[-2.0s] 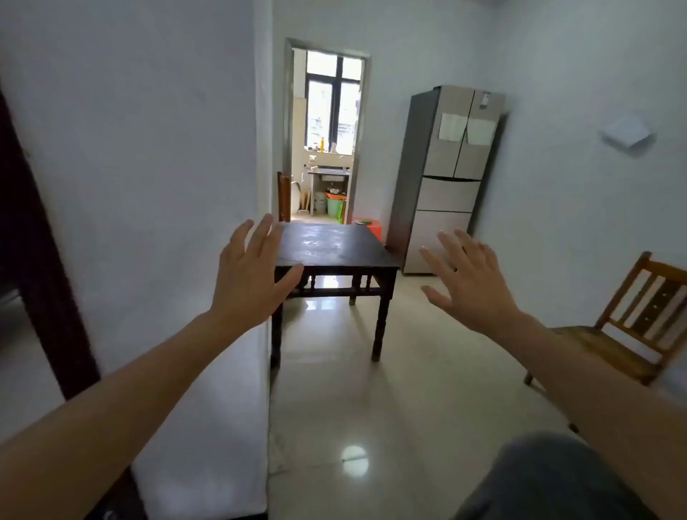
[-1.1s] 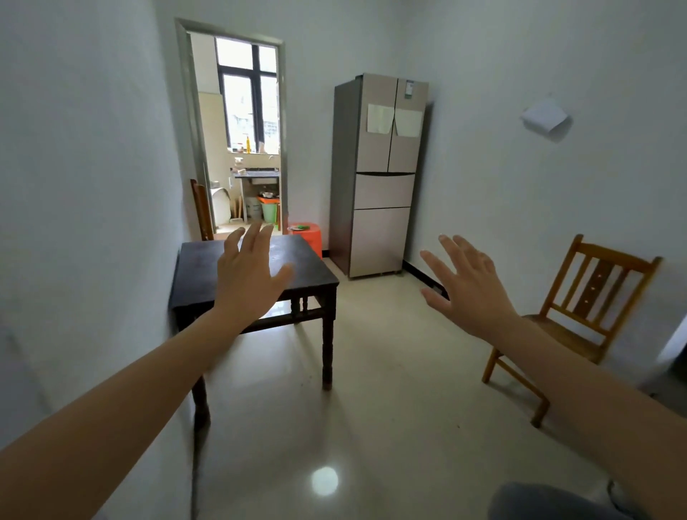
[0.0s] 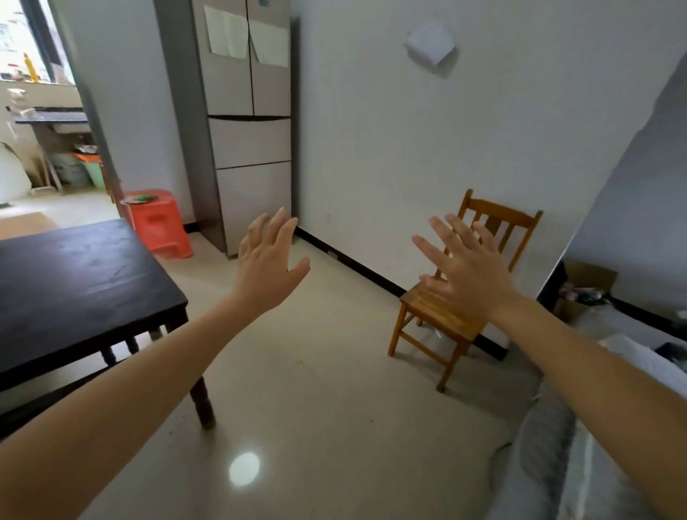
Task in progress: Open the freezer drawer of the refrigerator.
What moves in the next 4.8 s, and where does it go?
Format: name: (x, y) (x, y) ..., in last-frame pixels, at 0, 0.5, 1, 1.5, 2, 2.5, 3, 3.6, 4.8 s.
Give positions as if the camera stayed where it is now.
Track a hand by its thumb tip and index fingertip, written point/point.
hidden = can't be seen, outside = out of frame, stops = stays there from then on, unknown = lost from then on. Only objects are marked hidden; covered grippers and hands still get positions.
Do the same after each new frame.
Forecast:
left hand: (307, 258)/(293, 217) (334, 202)/(309, 182) (314, 168)/(296, 154) (320, 158)/(302, 149) (306, 152)/(291, 143) (274, 138)/(257, 131) (265, 142)/(253, 138) (252, 132)/(241, 129) (216, 137)/(210, 136)
right hand: (421, 272)/(420, 236) (421, 227)/(421, 206) (383, 181)/(383, 164) (373, 169)/(372, 158) (355, 157)/(351, 148) (316, 146)/(311, 139) (304, 147)/(302, 143) (280, 142)/(276, 135) (233, 139)/(230, 131)

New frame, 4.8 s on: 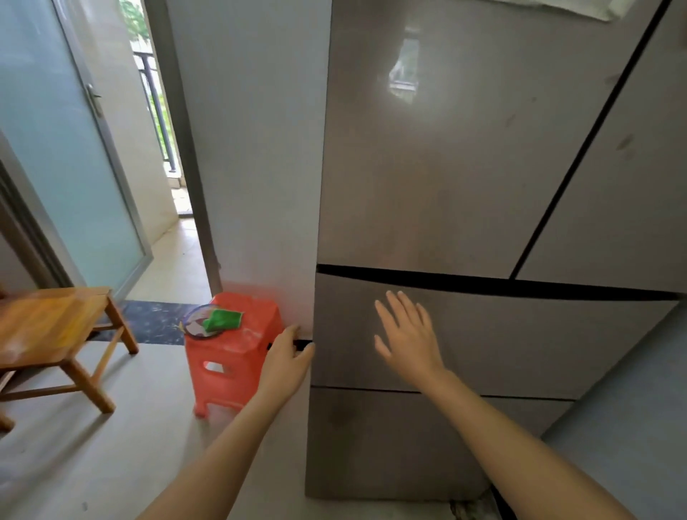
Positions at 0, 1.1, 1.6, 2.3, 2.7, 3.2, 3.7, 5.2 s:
beige middle freezer door: (472, 341) (472, 351) (502, 383) (601, 483) (683, 505) outside outside outside
left hand: (310, 344)/(299, 323) (348, 351)/(330, 331) (382, 407)/(397, 373) outside outside outside outside (367, 476)/(336, 435)
right hand: (377, 351)/(382, 315) (382, 368)/(393, 321) (429, 444)/(438, 389) outside unknown

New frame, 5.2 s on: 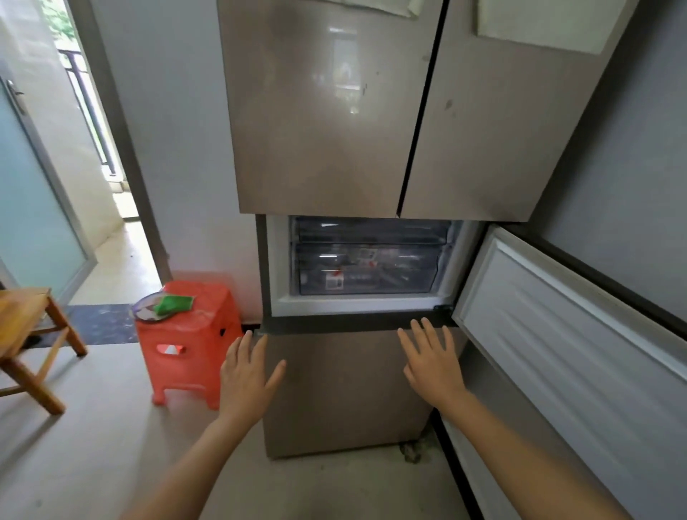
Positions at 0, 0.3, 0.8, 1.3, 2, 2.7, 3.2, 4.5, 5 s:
clear plastic freezer drawer: (368, 268) (368, 268) (368, 268) (368, 268) (365, 272) (365, 274) (370, 283) (383, 327) (389, 333)
left hand: (282, 359)/(263, 345) (283, 337)/(269, 314) (332, 315)/(317, 297) (350, 279)/(332, 279) (328, 243)/(335, 245) (329, 252)/(332, 251) (335, 263)/(337, 264) (334, 325)/(334, 323) (341, 335)/(345, 332)
right hand: (418, 397)/(411, 352) (394, 366)/(394, 334) (391, 311)/(401, 290) (387, 268)/(385, 275) (394, 239)/(387, 248) (391, 256)/(391, 254) (397, 270)/(397, 265) (421, 333)/(425, 323) (430, 347)/(433, 333)

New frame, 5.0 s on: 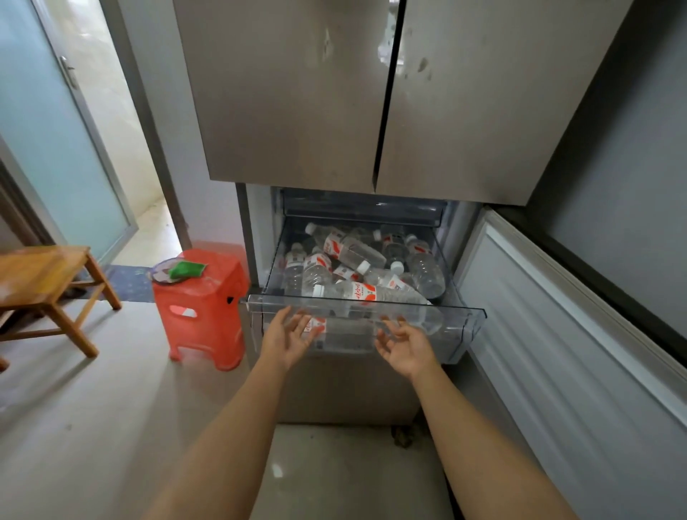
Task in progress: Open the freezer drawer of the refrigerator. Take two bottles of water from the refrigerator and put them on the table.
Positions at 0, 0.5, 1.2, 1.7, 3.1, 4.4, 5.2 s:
water bottle with red and white label: (384, 298) (384, 298) (384, 298) (381, 298) (434, 275) (438, 276) (427, 264)
water bottle with red and white label: (317, 274) (317, 274) (317, 274) (317, 274) (317, 278) (303, 274) (307, 241)
left hand: (295, 309)/(304, 306) (291, 312)/(296, 309) (283, 300)/(276, 287) (292, 282)/(286, 281) (343, 266)/(313, 266) (315, 265)/(308, 275) (317, 249)/(302, 222)
right hand: (389, 331)/(394, 317) (391, 328)/(393, 316) (398, 291)/(393, 284) (349, 293)/(344, 278) (419, 269)/(445, 246) (422, 271)/(448, 248) (409, 255)/(433, 227)

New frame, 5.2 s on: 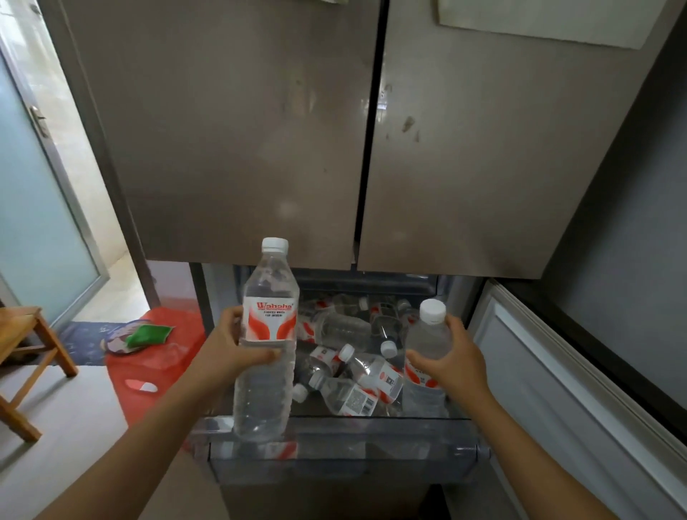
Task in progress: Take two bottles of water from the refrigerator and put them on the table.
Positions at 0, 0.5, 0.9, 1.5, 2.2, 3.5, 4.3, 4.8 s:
water bottle with red and white label: (426, 361) (275, 313) (109, 398) outside hidden hidden hidden hidden
water bottle with red and white label: (267, 341) (90, 329) outside hidden hidden hidden hidden hidden
left hand: (279, 355)/(262, 314) (133, 359)/(55, 303) outside unknown
right hand: (403, 352)/(430, 312) (248, 304)/(263, 248) (52, 403)/(58, 326) outside unknown

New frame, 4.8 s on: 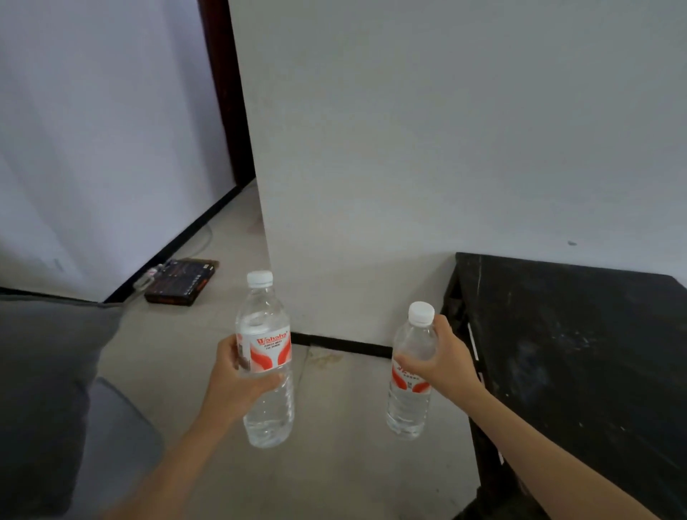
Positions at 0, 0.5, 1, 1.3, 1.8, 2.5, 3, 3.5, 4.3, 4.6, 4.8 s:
water bottle with red and white label: (413, 372) (404, 285) (459, 300) (500, 293) (564, 279) (558, 234) (551, 234) (545, 235) stops
water bottle with red and white label: (264, 361) (299, 244) (361, 253) (410, 239) (478, 230) (511, 233) stops
left hand: (285, 373)/(253, 337) (313, 254)/(305, 245) (372, 262)/(365, 257) (417, 253)/(410, 235) (485, 247)/(475, 226) (515, 247)/(501, 232) (517, 246)/(501, 241) (519, 245)/(505, 231) (489, 251)/(484, 240) (477, 242)/(478, 238) (476, 233)/(473, 233)
right hand: (393, 352)/(417, 317) (396, 277)/(416, 259) (455, 288)/(484, 278) (496, 283)/(525, 272) (559, 273)/(587, 262) (549, 230)/(566, 221) (544, 230)/(557, 229) (543, 230)/(558, 225) (558, 259)/(583, 253) (549, 271)/(570, 261) (542, 267)/(564, 257)

